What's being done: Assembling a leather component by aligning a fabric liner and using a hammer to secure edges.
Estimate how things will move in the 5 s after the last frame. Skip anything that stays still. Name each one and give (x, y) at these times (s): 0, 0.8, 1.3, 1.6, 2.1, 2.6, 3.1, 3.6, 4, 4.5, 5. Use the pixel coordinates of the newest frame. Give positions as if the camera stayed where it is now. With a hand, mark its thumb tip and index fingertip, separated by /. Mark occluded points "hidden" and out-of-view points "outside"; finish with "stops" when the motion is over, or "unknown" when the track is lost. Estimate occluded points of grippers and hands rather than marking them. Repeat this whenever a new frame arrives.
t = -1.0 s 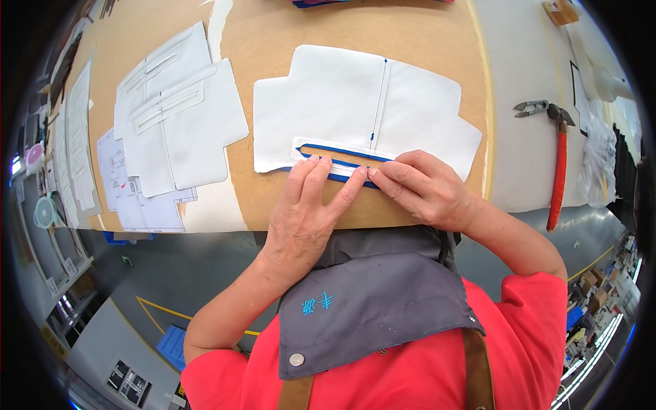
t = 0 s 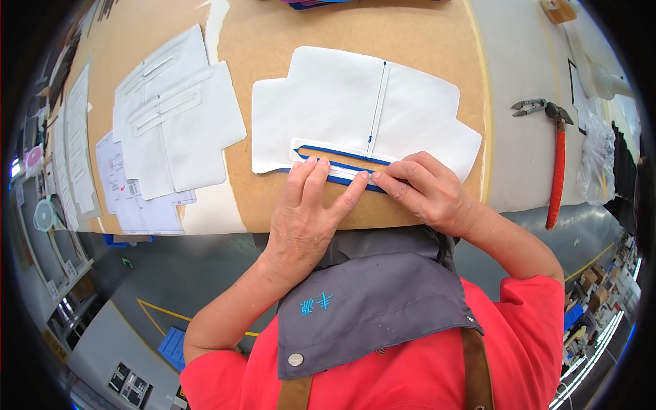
white leather panel with blue-edged slot: (363, 117) (364, 115) (363, 116) (364, 115) (363, 117) (364, 116) (364, 117) (366, 104) stops
hammer with red handle: (559, 158) (559, 158) (559, 158) (559, 158) (559, 158) (559, 158) (559, 158) (563, 145) (518, 142) (449, 144) (451, 172)
left hand: (324, 200)/(365, 176) (340, 200)/(365, 170) (346, 203)/(373, 173) (360, 205)/(379, 175) (366, 208)/(386, 177) (376, 210)/(399, 180) (376, 212)/(401, 183) (352, 206)/(378, 181) (337, 189)/(336, 160) (342, 187)/(338, 163) (339, 187)/(341, 165)
right hand: (400, 195)/(383, 172) (405, 193)/(390, 171) (412, 196)/(396, 176) (416, 195)/(401, 175) (420, 196)/(404, 180) (433, 193)/(420, 178) (436, 200)/(420, 187) (554, 158)/(567, 154) (505, 166)/(503, 139) (449, 184)/(454, 129) (443, 181)/(431, 158)

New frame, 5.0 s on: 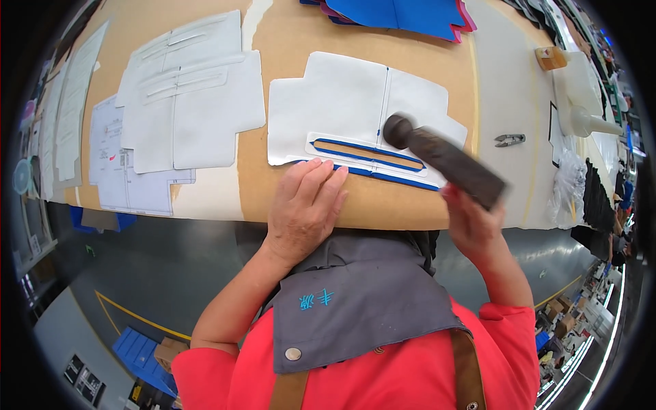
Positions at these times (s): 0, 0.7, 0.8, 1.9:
hammer with red handle: (451, 174) (424, 174) (438, 176) (538, 182)
left hand: (337, 191)/(344, 169) (335, 187)/(342, 168) (334, 187)/(341, 167) (298, 174)/(316, 146)
right hand: (436, 189)/(438, 160) (434, 193)/(418, 170) (441, 194)/(433, 168) (503, 146)/(505, 125)

